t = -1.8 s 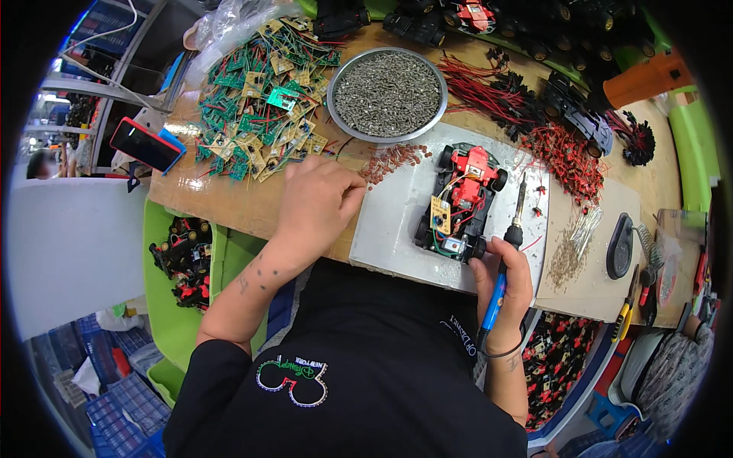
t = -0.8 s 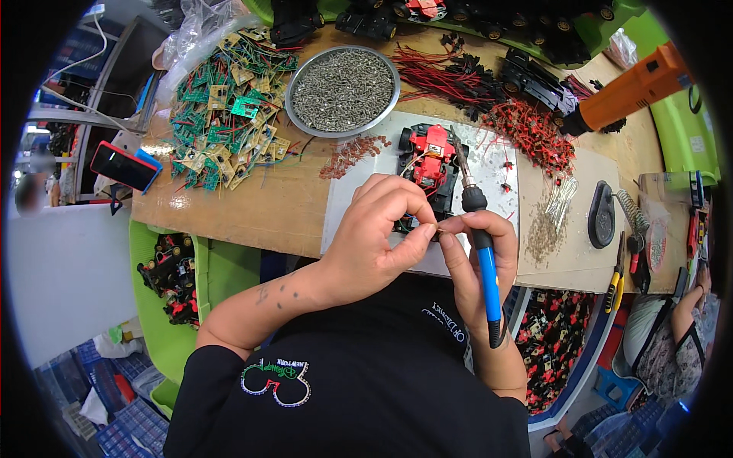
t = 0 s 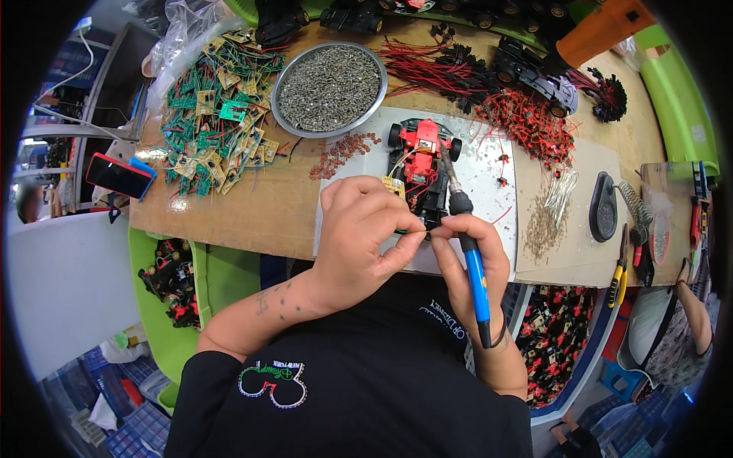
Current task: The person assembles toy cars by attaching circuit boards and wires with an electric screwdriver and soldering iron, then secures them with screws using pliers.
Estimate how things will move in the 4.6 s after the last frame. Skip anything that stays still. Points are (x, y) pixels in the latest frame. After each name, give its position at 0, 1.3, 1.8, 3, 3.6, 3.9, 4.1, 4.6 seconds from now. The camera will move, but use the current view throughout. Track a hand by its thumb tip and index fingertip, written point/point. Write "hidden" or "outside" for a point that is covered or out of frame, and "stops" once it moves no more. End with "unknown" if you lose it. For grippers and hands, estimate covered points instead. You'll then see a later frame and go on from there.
blue-handled soldering iron: (468, 242) (476, 310) (482, 302) (485, 294) (469, 282) (472, 288) stops
left hand: (413, 240)/(413, 231) (406, 231)/(408, 225) (406, 228)/(409, 223) (405, 236)/(406, 230) (264, 178)/(256, 171) (253, 171)/(248, 165) (296, 189)/(292, 185) (389, 233)/(391, 226)
right hand: (436, 243)/(446, 222) (457, 302)/(470, 286) (464, 297)/(476, 279) (470, 288)/(484, 269) (462, 278)/(475, 255) (464, 281)/(478, 261) (466, 282)/(478, 262) (461, 283)/(469, 265)

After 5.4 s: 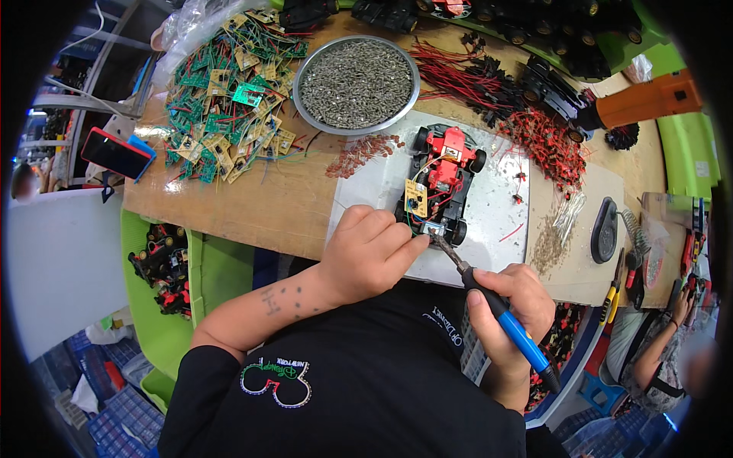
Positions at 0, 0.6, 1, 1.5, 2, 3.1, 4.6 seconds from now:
blue-handled soldering iron: (493, 301) (547, 309) (635, 336) (640, 287) stops
red and black toy car chassis: (440, 184) (440, 184) (440, 184) (440, 184) (440, 184) (439, 201) (435, 200)
tan circuit board with wires: (416, 198) (416, 198) (416, 198) (416, 198) (419, 196) (444, 214) (440, 206)
left hand: (408, 251)/(424, 239) (414, 247)/(428, 240) (405, 240)/(414, 238) (390, 208)/(400, 183) (400, 214)/(409, 191) (417, 232)/(438, 210) (352, 104)/(351, 97)
right hand: (474, 295)/(482, 276) (530, 307)/(542, 286) (640, 320)/(644, 313) (576, 252)/(584, 233) (463, 211)/(458, 190) (460, 246)/(458, 229) (441, 226)/(456, 194)

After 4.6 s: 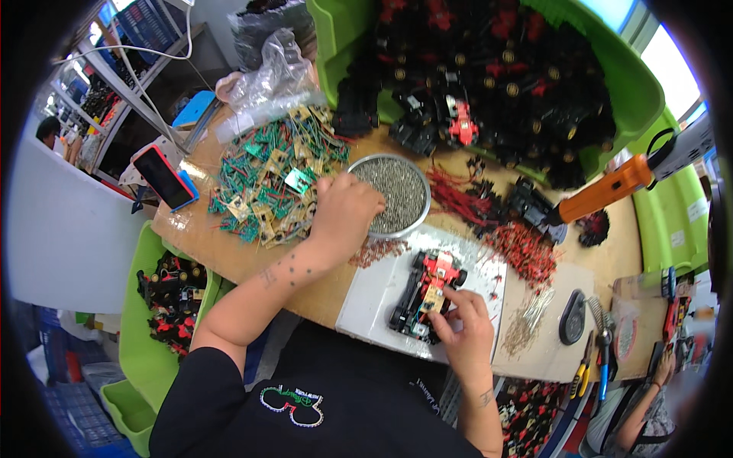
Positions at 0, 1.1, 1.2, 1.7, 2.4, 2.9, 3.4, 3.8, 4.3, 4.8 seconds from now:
orange electric screwdriver: (605, 190) (605, 190) (605, 190) (566, 225) (570, 327) (563, 311) (548, 321) (542, 314) (551, 289) (550, 278)
left hand: (378, 212)/(378, 206) (437, 311)/(439, 306) (435, 313)/(438, 307) (441, 309)/(439, 304) (441, 312)/(438, 306) (438, 311)/(433, 305) (432, 312)/(430, 306) (432, 311)/(430, 306) (423, 299)/(423, 288) (432, 315)/(432, 286)
right hand: (431, 315)/(446, 291) (435, 316)/(448, 293) (435, 318)/(448, 294) (535, 213)/(546, 182) (537, 314)/(534, 284) (513, 308)/(511, 275) (509, 315)/(510, 286) (491, 309)/(497, 285) (510, 279)/(505, 250) (502, 263)/(502, 244)

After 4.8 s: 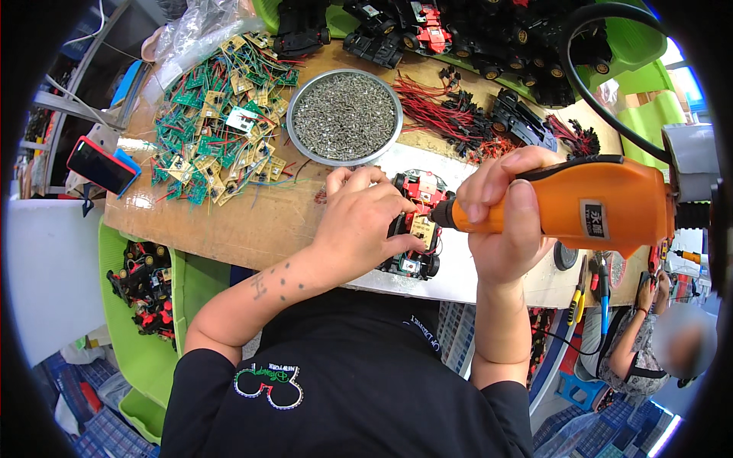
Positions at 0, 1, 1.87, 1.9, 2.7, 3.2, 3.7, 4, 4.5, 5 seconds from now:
red and black toy car chassis: (417, 223) (132, 269) hidden hidden hidden hidden hidden hidden hidden hidden
tan circuit board with wires: (421, 231) (130, 262) hidden hidden hidden hidden hidden hidden hidden hidden
orange electric screwdriver: (564, 204) (582, 198) (616, 118) stops
red and black toy car chassis: hidden hidden (315, 7) (321, 5) (369, 228) (392, 220) (397, 219) (396, 218) (414, 221) (409, 238)
red and black connector wire: hidden hidden hidden hidden (440, 195) (402, 234) (390, 233) (393, 231) (420, 225) (449, 218)
left hand: (417, 246)/(413, 213) (148, 263)/(121, 247) outside outside (360, 223)/(346, 215) (372, 227)/(377, 200) (378, 237)/(380, 202) (377, 237)/(378, 199) (386, 237)/(392, 208) (412, 205)/(410, 193)
right hand: (514, 186)/(507, 160) (577, 192)/(575, 165) (458, 147)/(464, 139) (454, 143)/(460, 135) (460, 217)/(457, 206) (417, 257)/(424, 245) (402, 256)/(407, 253) (404, 252)/(410, 250) (412, 243)/(425, 230) (435, 232)/(440, 220)

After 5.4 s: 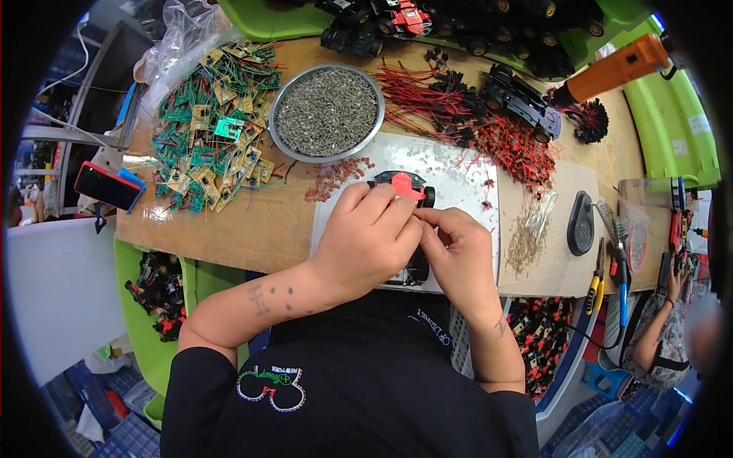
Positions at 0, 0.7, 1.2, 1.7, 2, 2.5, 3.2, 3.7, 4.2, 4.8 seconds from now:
orange electric screwdriver: (613, 70) (613, 70) (613, 70) (613, 70) (613, 70) (613, 70) (613, 70) (613, 70) (613, 70) (544, 241)
red and black connector wire: (417, 216) (411, 213) (411, 170) hidden hidden hidden hidden hidden hidden hidden
small switch with red wire: hidden hidden (480, 195) (456, 236) (430, 253) (409, 258) (412, 260) (406, 258) hidden hidden
left hand: (409, 227)/(409, 215) (408, 214)/(413, 202) (407, 192)/(399, 188) (392, 235)/(395, 190) (386, 244)/(388, 218) (397, 265)/(395, 250) (391, 284)/(399, 252) (343, 195)/(338, 182) (317, 130)/(312, 128) (384, 240)/(380, 235)
right hand: (421, 225)/(416, 212) (420, 220)/(419, 204) (481, 205)/(489, 206) (460, 239)/(460, 226) (426, 259)/(429, 247) (416, 264)/(421, 258) (410, 265)/(417, 263) (424, 279)/(432, 251) (583, 170)/(629, 152) (549, 244)/(502, 166)

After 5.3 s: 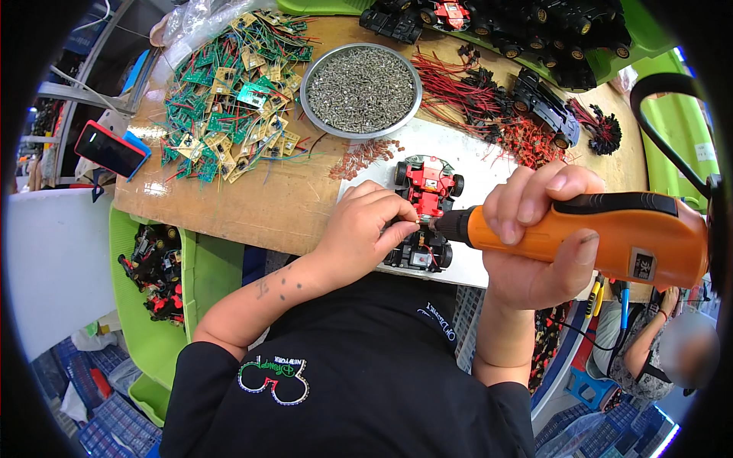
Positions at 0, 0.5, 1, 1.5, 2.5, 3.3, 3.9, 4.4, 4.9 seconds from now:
blue-handled soldering iron: (625, 289) (625, 289) (625, 289) (625, 289) (625, 289) (625, 289) (608, 325) (573, 311) (543, 322)
orange electric screwdriver: (586, 235) (581, 242) (573, 255) (559, 256) (552, 269) (628, 139) stops
red and black connector wire: hidden hidden hidden hidden hidden (452, 168) (424, 225) (422, 229) hidden
left hand: (411, 228)/(408, 221) (411, 231)/(414, 223) (413, 264)/(415, 257) (413, 265)/(418, 255) (420, 269)/(423, 224) (444, 177)/(445, 171) (422, 226)/(419, 218) (416, 233)/(414, 225) (408, 242)/(404, 239)
right hand: (599, 246)/(553, 175) (577, 250)/(540, 182) (540, 248)/(535, 197) (495, 246)/(494, 205) (499, 271)/(497, 228) (590, 275)/(592, 259) (597, 306)/(603, 302) (551, 291)/(558, 286) (508, 307)/(521, 293)

